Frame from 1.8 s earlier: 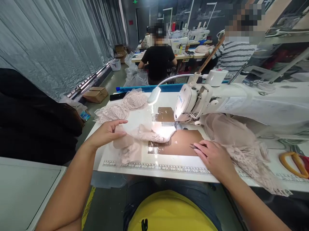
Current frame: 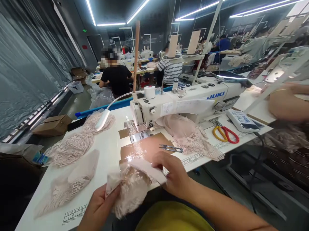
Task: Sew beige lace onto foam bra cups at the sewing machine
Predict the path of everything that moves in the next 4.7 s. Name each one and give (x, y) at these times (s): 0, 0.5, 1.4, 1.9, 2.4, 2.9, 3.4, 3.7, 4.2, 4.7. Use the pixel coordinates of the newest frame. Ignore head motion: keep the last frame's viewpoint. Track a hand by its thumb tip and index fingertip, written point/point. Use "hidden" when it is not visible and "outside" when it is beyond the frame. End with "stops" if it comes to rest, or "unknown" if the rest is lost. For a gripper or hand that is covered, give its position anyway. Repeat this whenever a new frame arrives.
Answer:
foam bra cup with beige lace: (134, 185) (150, 194) (143, 161) (143, 159) (135, 171) (136, 170) (141, 164) (124, 155) (128, 146) (131, 147)
left hand: (120, 189)/(127, 184) (137, 194)/(144, 190) (121, 168)/(138, 160) (124, 197)/(125, 204) (133, 173)/(135, 166) (133, 160)/(132, 167) (140, 158)/(139, 164) (116, 144)/(115, 149) (147, 147)/(144, 150) (142, 142)/(145, 140)
right hand: (156, 171)/(156, 172) (148, 188)/(146, 187) (149, 158)/(152, 166) (144, 157)/(149, 159) (135, 162)/(140, 167) (135, 158)/(135, 158) (138, 154)/(142, 159) (150, 142)/(150, 145) (149, 145)/(146, 148) (148, 142)/(145, 143)

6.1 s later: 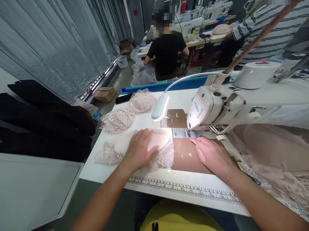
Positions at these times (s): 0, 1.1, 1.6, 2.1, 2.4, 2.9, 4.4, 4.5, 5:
foam bra cup with beige lace: (112, 151) hidden (170, 176) (173, 210) (176, 210) (178, 194) (173, 188) (173, 188) (176, 188)
foam bra cup with beige lace: (154, 148) (127, 153) stops
left hand: (157, 145)/(154, 131) (141, 173)/(140, 157) (157, 186)/(165, 175) (169, 213)/(166, 161) (171, 193)/(180, 188) (173, 196)/(171, 205) (178, 198)/(177, 177) (180, 193)/(179, 186) (184, 179)/(184, 180)

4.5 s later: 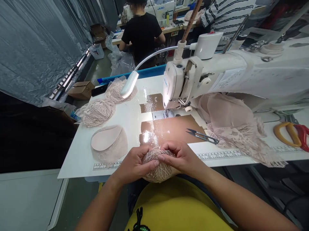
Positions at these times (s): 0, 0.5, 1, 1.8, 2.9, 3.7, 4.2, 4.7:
foam bra cup with beige lace: (158, 165) (161, 160) (168, 156) (152, 126) (154, 116) (160, 131) (163, 142) (160, 138)
left hand: (157, 162)/(157, 158) (160, 149)/(161, 151) (164, 142)/(163, 147) (169, 125)/(167, 130) (166, 118)/(169, 117) (160, 136)/(170, 135) (169, 130)/(173, 125) (162, 127)/(167, 117)
right hand: (159, 157)/(162, 158) (162, 145)/(166, 150) (165, 139)/(167, 143) unknown

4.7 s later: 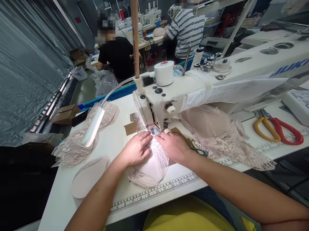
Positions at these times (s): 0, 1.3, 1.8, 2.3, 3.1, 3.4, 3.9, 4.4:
foam bra cup with beige lace: (150, 163) (138, 154) (138, 154) (138, 153) (138, 152) (138, 152) (137, 147) (134, 140)
left hand: (149, 149)/(152, 136) (150, 156)/(151, 158) (155, 160)/(160, 155) (155, 156)/(158, 149) (155, 150)/(157, 143) (152, 150)/(155, 141) (146, 146)/(153, 136) (147, 143)/(155, 138)
right hand: (162, 140)/(156, 138) (170, 159)/(163, 159) (169, 158)/(162, 158) (169, 155)/(163, 155) (168, 155)/(162, 155) (167, 153)/(161, 152) (165, 149)/(160, 149) (161, 143)/(155, 140)

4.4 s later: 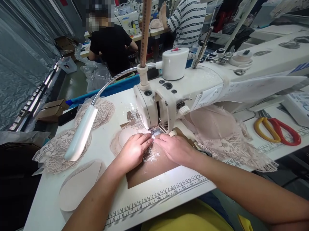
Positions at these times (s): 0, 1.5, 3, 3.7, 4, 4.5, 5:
foam bra cup with beige lace: (131, 141) (138, 154) (138, 154) (140, 155) (140, 155) (140, 154) (138, 149)
left hand: (146, 145)/(155, 139) (150, 145)/(153, 141) (131, 141)/(130, 143) (139, 148)/(141, 141) (140, 148)/(142, 142) (140, 147)/(141, 141) (136, 142)/(137, 134)
right hand: (162, 144)/(155, 141) (162, 139)/(156, 139) (158, 164)/(158, 162) (166, 145)/(160, 146) (165, 144)/(159, 145) (163, 144)/(157, 145) (162, 142)/(155, 140)

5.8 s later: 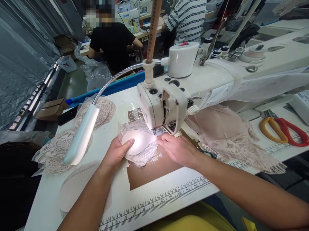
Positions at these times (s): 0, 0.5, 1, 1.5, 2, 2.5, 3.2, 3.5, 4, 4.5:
right hand: (165, 144)/(157, 143) (167, 146)/(159, 145) (167, 143)/(158, 140) (165, 149)/(158, 149) (166, 144)/(157, 142) (166, 145)/(157, 142) (166, 142)/(158, 138) (166, 142)/(158, 139) (167, 146)/(159, 146) (167, 142)/(159, 139)

